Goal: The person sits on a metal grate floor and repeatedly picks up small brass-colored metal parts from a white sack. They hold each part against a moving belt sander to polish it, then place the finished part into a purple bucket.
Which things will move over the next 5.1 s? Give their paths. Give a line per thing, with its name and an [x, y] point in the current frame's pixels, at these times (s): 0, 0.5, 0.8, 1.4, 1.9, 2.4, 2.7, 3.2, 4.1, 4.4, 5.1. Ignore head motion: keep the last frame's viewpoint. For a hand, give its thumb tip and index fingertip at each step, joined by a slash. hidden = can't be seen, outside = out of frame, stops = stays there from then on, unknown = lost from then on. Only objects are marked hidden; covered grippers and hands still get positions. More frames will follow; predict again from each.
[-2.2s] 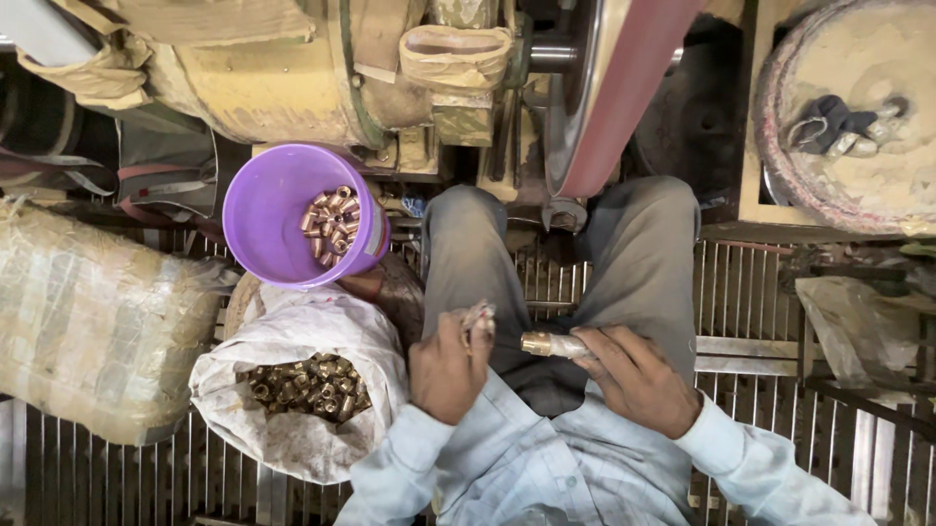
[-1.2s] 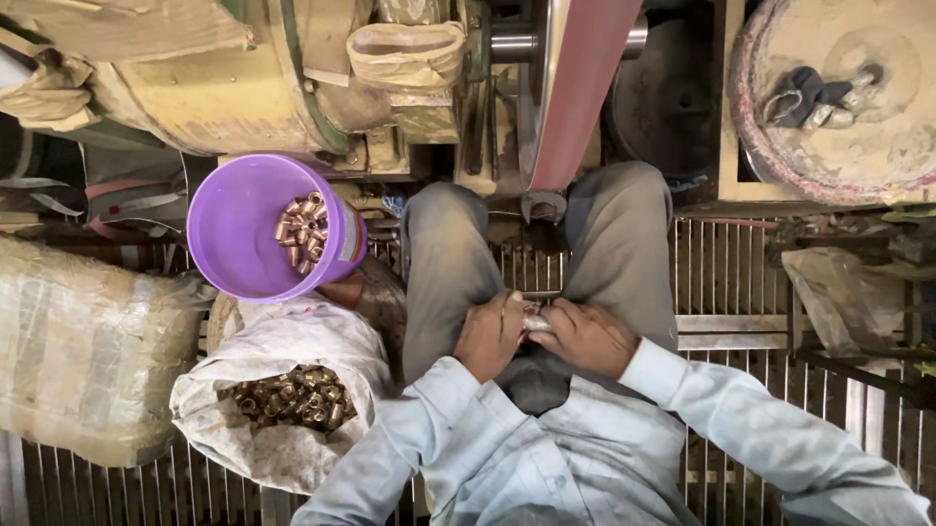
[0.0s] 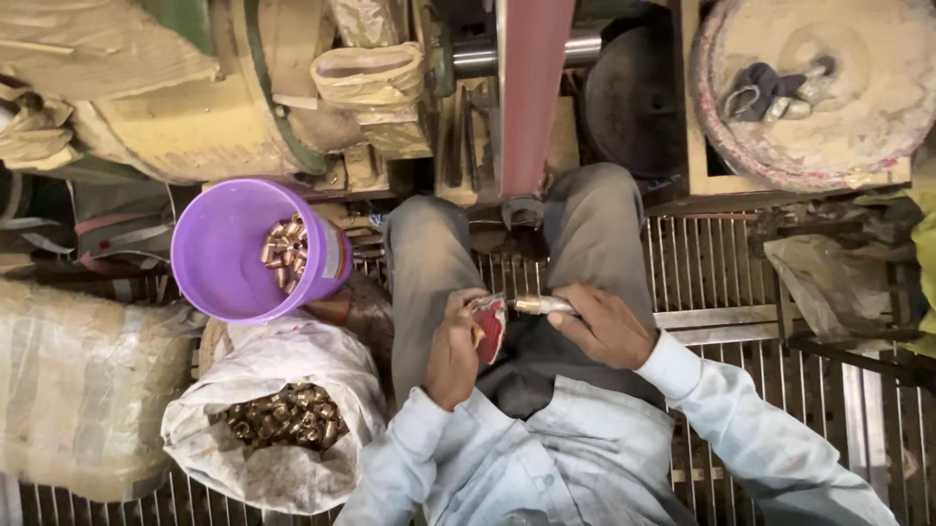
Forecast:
cloth-wrapped holder stick: [556, 305] [543, 301] [545, 251] [545, 208] [545, 208] [545, 211] [542, 243] [548, 213] [537, 209] stops
small brass fitting: [526, 304] [518, 303] [519, 252] [521, 210] [521, 212] [524, 212] [522, 241] [525, 213] [518, 209] stops
red and yellow finger pad: [488, 327] [512, 313] [514, 267] [522, 232] [520, 235] [523, 235] [516, 253] [519, 236] stops
left hand: [459, 308]/[484, 295] [512, 319]/[514, 287] [513, 263]/[517, 244] [518, 215]/[532, 218] [517, 219]/[528, 220] [518, 216]/[530, 218] [519, 247]/[517, 225] [519, 221]/[531, 216] stops
right hand: [555, 317]/[557, 300] [548, 314]/[542, 286] [547, 260]/[545, 237] [547, 213]/[546, 200] [547, 213]/[545, 205] [543, 209]/[547, 209] [551, 231]/[555, 261] [546, 214]/[544, 208] [542, 195]/[543, 218] [547, 214]/[544, 208] [542, 212]/[546, 206]

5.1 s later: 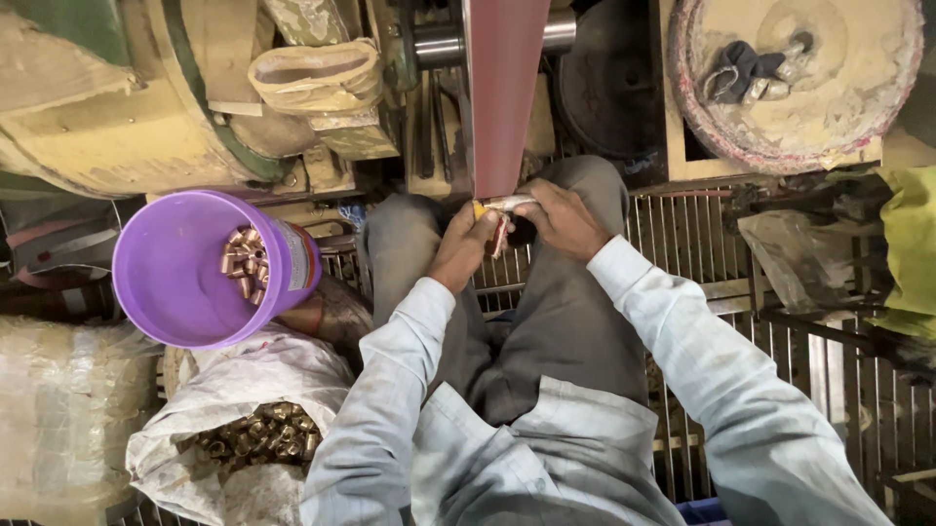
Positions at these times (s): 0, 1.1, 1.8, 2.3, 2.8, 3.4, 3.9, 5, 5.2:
cloth-wrapped holder stick: [519, 202] [525, 205] [515, 198] [509, 202] [514, 199] [533, 220] [511, 197] [516, 223] [513, 249]
small brass fitting: [494, 205] [497, 210] [491, 201] [491, 204] [491, 200] [502, 223] [487, 200] [490, 220] [488, 249]
red and yellow finger pad: [496, 229] [496, 232] [495, 226] [496, 228] [497, 226] [498, 244] [491, 226] [491, 243] [479, 258]
left hand: [493, 212]/[505, 210] [496, 225]/[506, 213] [492, 211]/[504, 208] [493, 210]/[505, 208] [494, 209]/[506, 206] [498, 239]/[504, 219] [491, 207]/[503, 209] [492, 235]/[496, 219] [487, 261]/[489, 234]
right hand: [521, 206]/[525, 199] [526, 217]/[525, 203] [520, 205]/[520, 192] [519, 194]/[530, 201] [518, 179]/[527, 214] [535, 231]/[535, 210] [519, 205]/[514, 187] [527, 214]/[532, 239] [525, 258]/[523, 244]

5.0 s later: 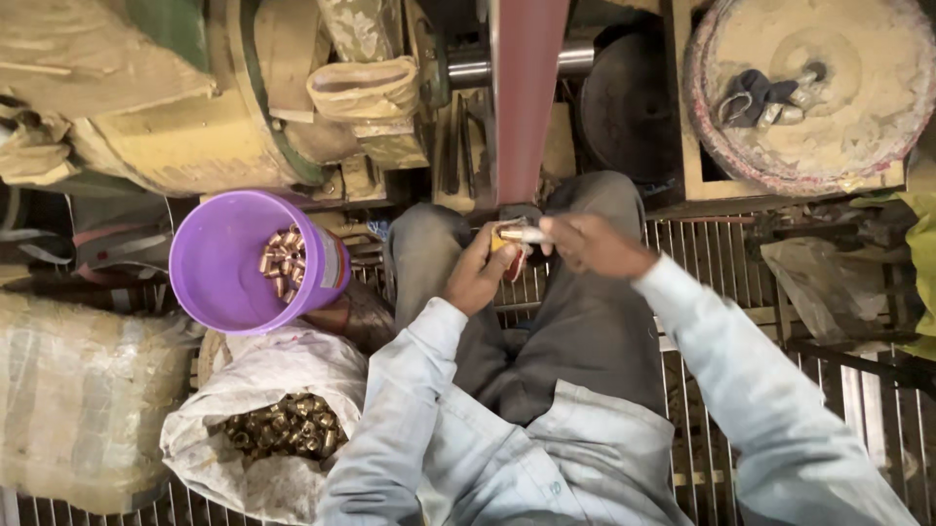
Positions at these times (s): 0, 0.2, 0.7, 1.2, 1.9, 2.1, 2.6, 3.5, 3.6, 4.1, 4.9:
cloth-wrapped holder stick: [535, 235] [532, 258] [542, 296] [542, 216] [538, 213] [540, 218] [463, 332] [410, 337] [415, 343] [434, 367] [441, 356]
small brass fitting: [510, 232] [508, 257] [512, 293] [519, 216] [518, 214] [517, 218] [449, 327] hidden hidden hidden hidden
red and yellow finger pad: [510, 254] [500, 266] [494, 297] [521, 242] [523, 238] [520, 241] [423, 323] [233, 327] [213, 328] hidden hidden
left hand: [512, 246]/[516, 231] [507, 268]/[510, 244] [511, 311]/[511, 273] [520, 226]/[533, 223] [523, 219]/[533, 219] [521, 227]/[530, 220] [441, 308]/[453, 312] [145, 292]/[178, 292] [168, 319]/[211, 315] [330, 415]/[307, 407] [340, 411]/[330, 409]
right hand: [546, 227]/[551, 252] [544, 266]/[541, 254] [543, 311]/[541, 279] [548, 221]/[545, 205] [545, 202]/[547, 219] [547, 203]/[550, 231] [464, 324]/[468, 354] [417, 352]/[407, 340] [426, 353]/[410, 350] [447, 382]/[438, 370] [451, 370]/[450, 368]

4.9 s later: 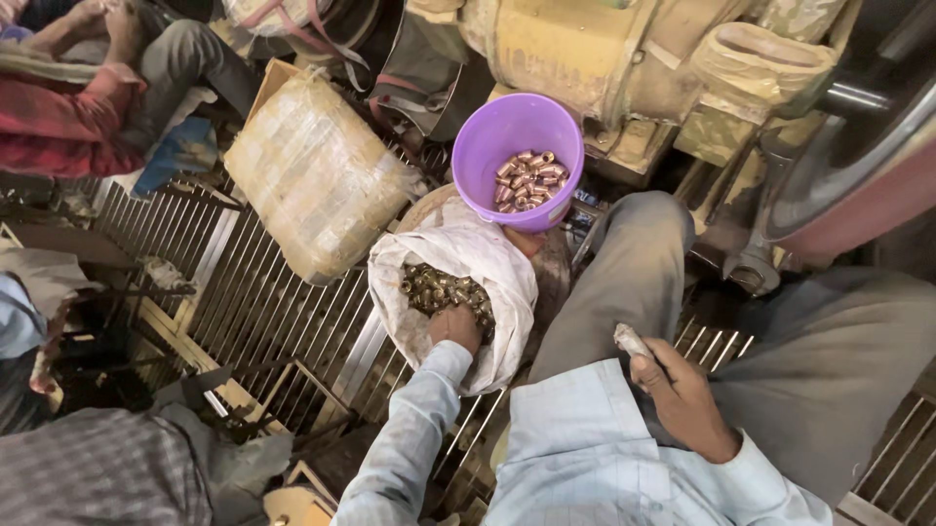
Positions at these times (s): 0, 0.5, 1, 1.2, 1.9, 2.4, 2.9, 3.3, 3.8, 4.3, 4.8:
cloth-wrapped holder stick: [632, 342] [636, 350] [660, 367] [671, 371] [672, 379] [695, 399] [716, 402] [717, 406] [730, 419] [742, 407] [751, 394]
small brass fitting: hidden hidden [625, 353] [639, 355] [640, 362] [661, 399] [671, 410] [681, 417] [697, 434] [706, 414] [720, 395]
red and yellow finger pad: hidden [472, 338] [607, 390] [619, 387] [617, 391] [632, 408] [639, 421] [652, 424] [666, 438] [679, 426] [688, 405]
left hand: [471, 322]/[465, 315] [478, 301]/[489, 294] [615, 355]/[635, 350] [630, 357]/[647, 351] [627, 351]/[646, 354] [652, 411]/[686, 375] [662, 419]/[686, 388] [675, 431]/[690, 395] [697, 452]/[708, 410] [706, 431]/[716, 400] [715, 411]/[733, 379]
right hand: [637, 359]/[627, 357] [635, 369]/[640, 336] [663, 381]/[682, 355] [670, 389]/[689, 359] [696, 400]/[688, 368] [699, 418]/[711, 379] [715, 417]/[725, 381] [717, 418]/[730, 387] [732, 421]/[751, 401] [744, 414]/[765, 395] [743, 402]/[765, 378]

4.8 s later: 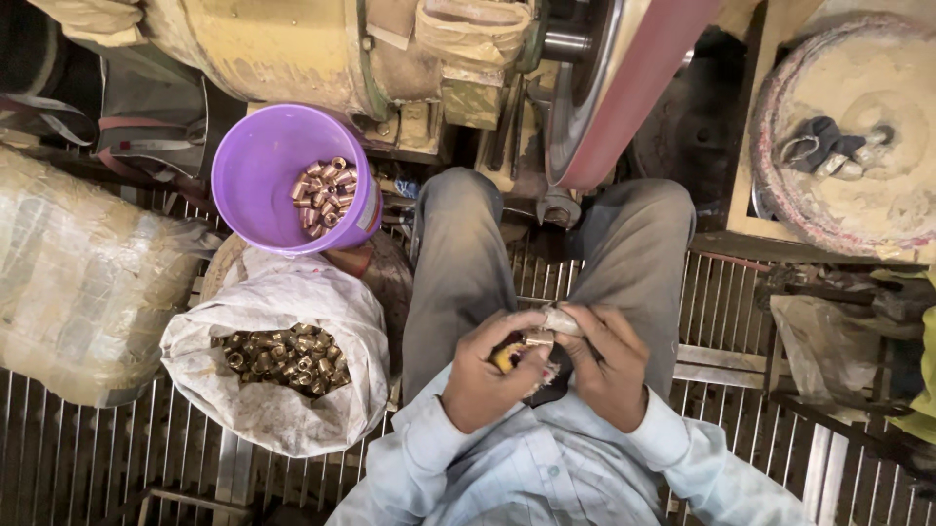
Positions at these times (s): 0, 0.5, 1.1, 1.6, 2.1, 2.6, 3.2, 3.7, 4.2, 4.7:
cloth-wrapped holder stick: [563, 321] [555, 325] [542, 331] [534, 334] [537, 318] [525, 334] [519, 321] [514, 307] [522, 301] [574, 310]
small brass fitting: [538, 338] [493, 320] [515, 325] [508, 327] [507, 313] [504, 326] [505, 315] [504, 306] [504, 297] [543, 306]
red and yellow finger pad: [518, 359] [489, 355] [503, 357] [503, 361] [492, 350] [493, 303] [503, 317] [509, 299] [504, 311] [531, 306]
left hand: [540, 353]/[542, 318] [487, 323]/[502, 308] [514, 334]/[522, 315] [504, 333]/[510, 312] [482, 313]/[499, 288] [469, 297]/[488, 284] [496, 296]/[491, 283] [495, 284]/[498, 293] [481, 278]/[502, 284] [538, 321]/[542, 290]
right hand: [560, 331]/[568, 303] [554, 338]/[559, 307] [564, 349]/[549, 317] [547, 350]/[544, 316] [542, 342]/[541, 304] [545, 348]/[534, 316] [519, 336]/[536, 316] [511, 311]/[520, 324] [533, 294]/[535, 319] [569, 323]/[571, 307]

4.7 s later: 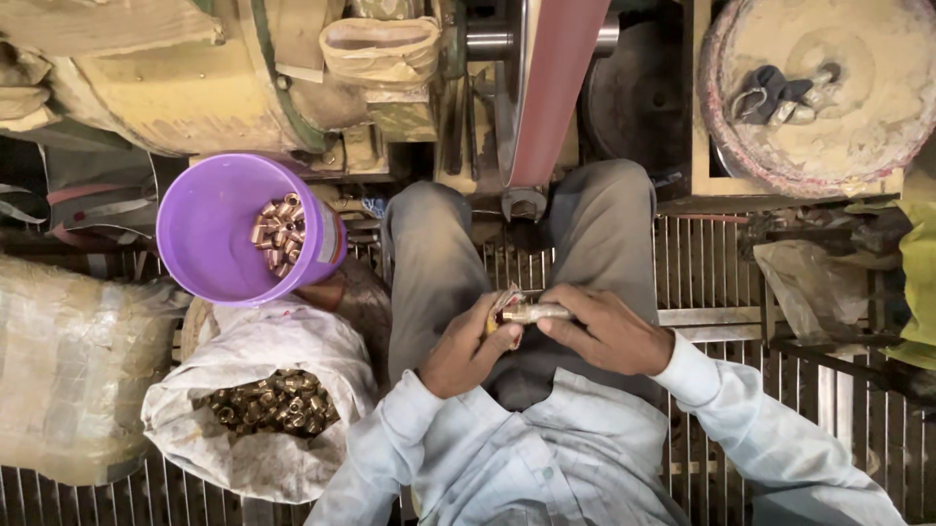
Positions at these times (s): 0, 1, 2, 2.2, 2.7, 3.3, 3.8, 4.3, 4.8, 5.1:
cloth-wrapped holder stick: [548, 311] [542, 200] [540, 198] [540, 196] [536, 201] [553, 227] [537, 199] [530, 202] [541, 197] [540, 199]
small brass fitting: [516, 313] [516, 201] [514, 201] [513, 199] [515, 200] [521, 225] [514, 199] stops
red and yellow finger pad: [505, 314] [521, 229] [517, 227] [518, 227] [518, 226] [515, 248] [515, 227] stops
left hand: [513, 328]/[514, 296] [521, 207]/[532, 211] [519, 207]/[527, 207] [520, 205]/[527, 205] [522, 204]/[529, 208] [527, 237]/[532, 226] [523, 208]/[531, 208] [521, 206]/[527, 212] [524, 208]/[533, 204] [526, 207]/[534, 205]
right hand: [545, 325]/[545, 308] [545, 205]/[542, 189] [541, 204]/[541, 187] [541, 201]/[538, 188] [548, 186]/[547, 214] [557, 239]/[556, 220] [547, 199]/[545, 197] [541, 196]/[547, 208] [547, 205]/[546, 189] [547, 202]/[546, 193]

